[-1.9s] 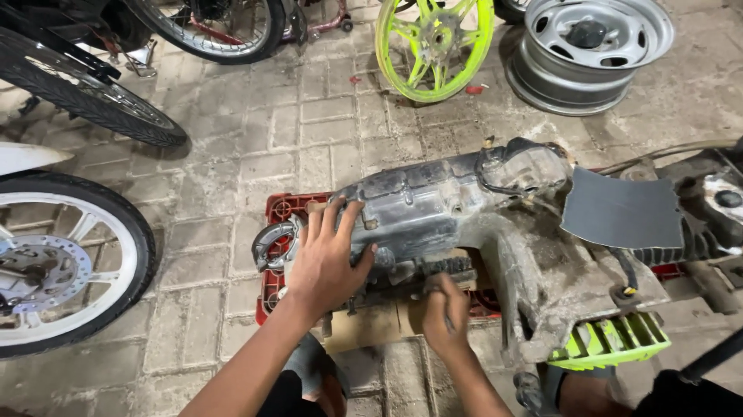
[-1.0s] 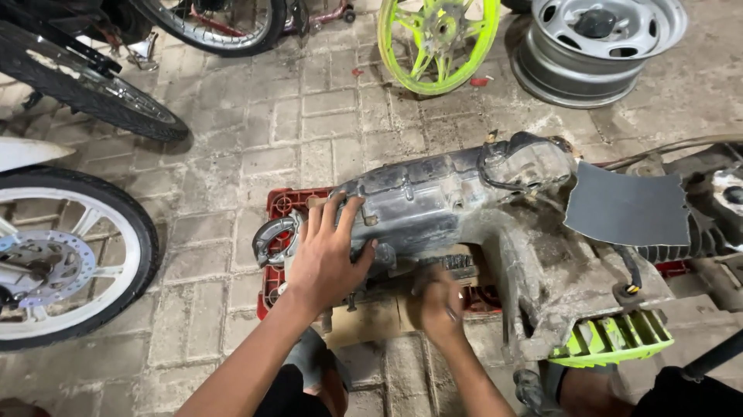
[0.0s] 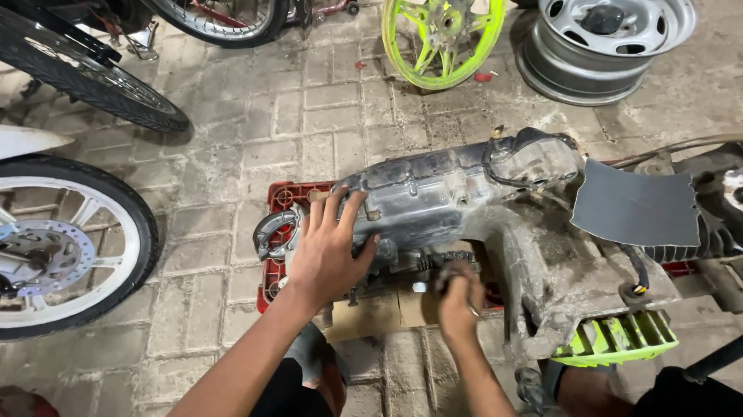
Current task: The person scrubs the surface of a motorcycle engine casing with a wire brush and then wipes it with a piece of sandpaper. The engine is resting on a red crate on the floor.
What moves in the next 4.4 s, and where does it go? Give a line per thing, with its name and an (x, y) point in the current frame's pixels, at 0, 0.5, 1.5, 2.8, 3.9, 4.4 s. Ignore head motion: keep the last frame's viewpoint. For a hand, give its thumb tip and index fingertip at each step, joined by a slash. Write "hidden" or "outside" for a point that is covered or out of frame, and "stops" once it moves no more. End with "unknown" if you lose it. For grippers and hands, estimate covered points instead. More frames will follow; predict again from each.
thin metal brush tool: (469, 301) (464, 302) (478, 290) (482, 288) (482, 295) (485, 295)
right hand: (450, 274)/(439, 280) (457, 273)/(446, 275) (473, 269)/(462, 272) (478, 268)/(467, 270) (473, 271)/(464, 274) (481, 268)/(470, 271)

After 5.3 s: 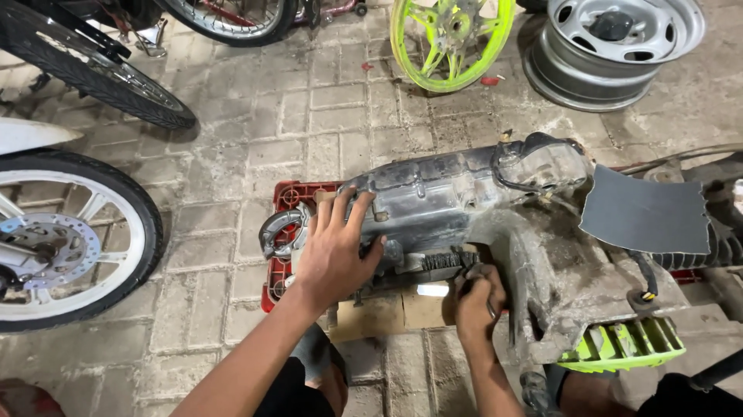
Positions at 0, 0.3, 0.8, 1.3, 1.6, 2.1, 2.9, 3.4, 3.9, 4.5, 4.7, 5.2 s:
thin metal brush tool: (485, 299) (489, 301) (485, 302) (460, 299) (468, 300) (465, 304) (475, 307) (482, 300) (488, 297) (478, 301) (478, 304) (447, 307)
right hand: (479, 275)/(471, 277) (483, 274)/(473, 277) (467, 280)/(456, 277) (452, 282)/(439, 282) (456, 275)/(442, 282) (458, 282)/(451, 273) (462, 276)/(451, 280) (471, 275)/(461, 278) (475, 278)/(465, 277) (471, 277)/(459, 278) (463, 279)/(449, 274) (449, 283)/(437, 282)

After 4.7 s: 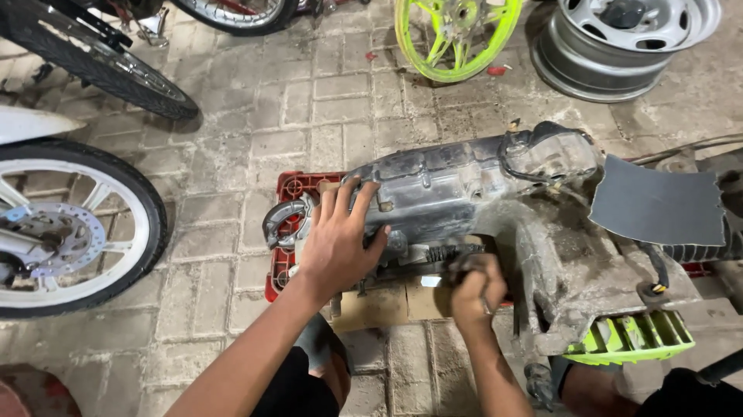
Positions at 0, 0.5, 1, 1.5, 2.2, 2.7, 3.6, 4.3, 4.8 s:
thin metal brush tool: (482, 294) (450, 298) (463, 291) (485, 280) (481, 262) (488, 275) (485, 305) (444, 296) (444, 287)
left hand: (386, 230)/(376, 182) (388, 231)/(377, 181) (386, 230)/(375, 180) (386, 231)/(376, 181) (385, 231)/(375, 183) (385, 229)/(375, 185) (386, 232)/(376, 185) (385, 227)/(377, 185) (375, 213)/(380, 185)
right hand: (468, 269)/(453, 264) (453, 273)/(441, 273) (466, 267)/(453, 270) (478, 263)/(466, 268) (493, 256)/(490, 270) (484, 266)/(475, 274) (475, 281)/(463, 285) (435, 276)/(422, 278) (436, 268)/(416, 280)

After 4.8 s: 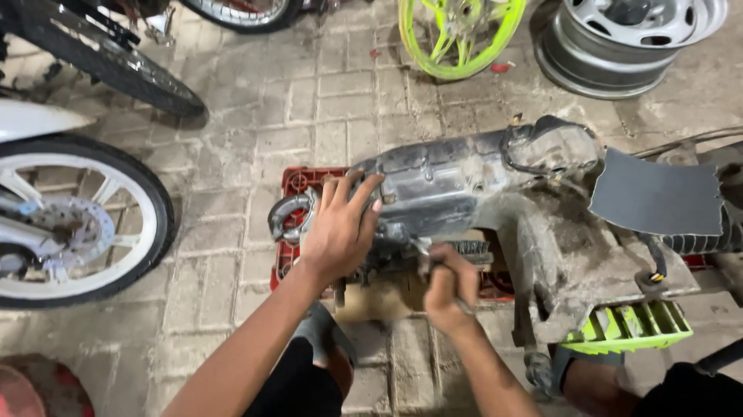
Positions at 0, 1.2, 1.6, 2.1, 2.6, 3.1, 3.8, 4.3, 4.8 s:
thin metal brush tool: (443, 278) (442, 251) (447, 238) (446, 238) (429, 254) (433, 272) (478, 272) (483, 273) (449, 310)
left hand: (376, 204)/(382, 177) (378, 202)/(384, 172) (377, 202)/(383, 171) (376, 201)/(382, 171) (376, 201)/(383, 171) (381, 206)/(381, 173) (383, 220)/(384, 174) (428, 225)/(445, 165) (493, 205)/(488, 156)
right hand: (436, 260)/(417, 271) (431, 236)/(413, 248) (429, 232)/(413, 243) (428, 228)/(413, 242) (420, 241)/(414, 255) (424, 255)/(412, 256) (457, 285)/(470, 248) (467, 281)/(477, 247) (454, 336)/(440, 322)

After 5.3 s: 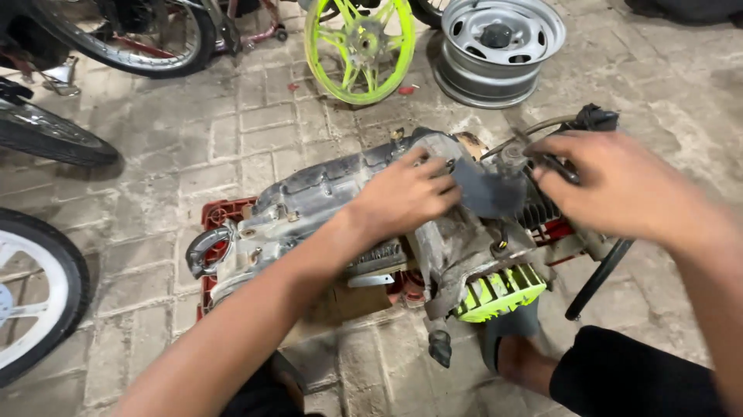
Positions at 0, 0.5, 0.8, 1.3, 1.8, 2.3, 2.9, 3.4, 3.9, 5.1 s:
thin metal brush tool: (551, 164) (516, 177) hidden hidden hidden hidden hidden hidden hidden hidden
gray sandpaper sheet: (488, 189) (442, 258) (386, 260) (390, 267) (388, 282) (372, 248) (366, 236) (355, 215) (444, 189) hidden
small torn sandpaper piece: hidden hidden hidden hidden hidden hidden hidden (433, 297) (483, 193) (432, 218)
left hand: (439, 197)/(449, 189) (405, 240)/(410, 243) (355, 204)/(373, 195) (382, 237)/(384, 237) (378, 235)/(379, 251) (368, 219)/(373, 217) (357, 200)/(352, 216) (348, 186)/(350, 200) (448, 201)/(431, 172) (423, 234)/(432, 217)
right hand: (548, 183)/(541, 158) (508, 193)/(493, 171) (429, 229)/(423, 221) (400, 244)/(400, 232) (397, 245)/(405, 239) (400, 236)/(407, 235) (400, 244)/(409, 236) (453, 291)/(425, 273) (498, 201)/(520, 135) (456, 234)/(446, 215)

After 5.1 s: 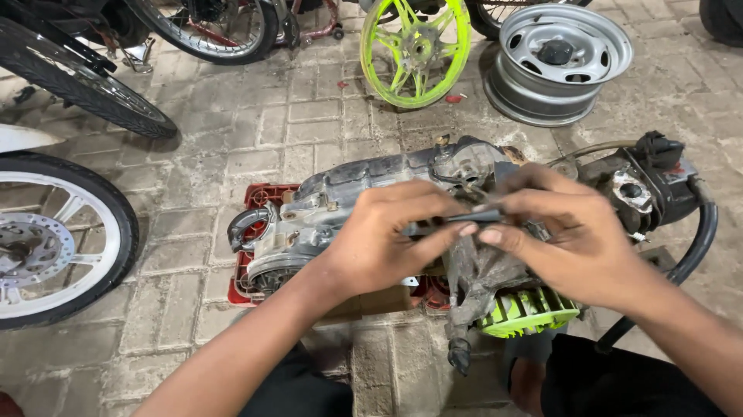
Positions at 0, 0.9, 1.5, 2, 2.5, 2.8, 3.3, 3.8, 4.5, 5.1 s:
small torn sandpaper piece: (467, 219) (378, 231) (411, 233) (405, 234) (385, 232) (400, 234) (383, 242) (372, 243) (407, 223) (371, 213)
left hand: (456, 233)/(468, 217) (348, 202)/(344, 175) (344, 208)/(325, 178) stops
right hand: (487, 238)/(480, 219) (390, 217)/(383, 222) (399, 223)/(404, 227) (392, 221)/(396, 226) (378, 225)/(382, 225) (387, 226)/(388, 229) (380, 233)/(383, 231) (379, 229)/(379, 230) (388, 213)/(393, 215) (364, 229)/(379, 200)

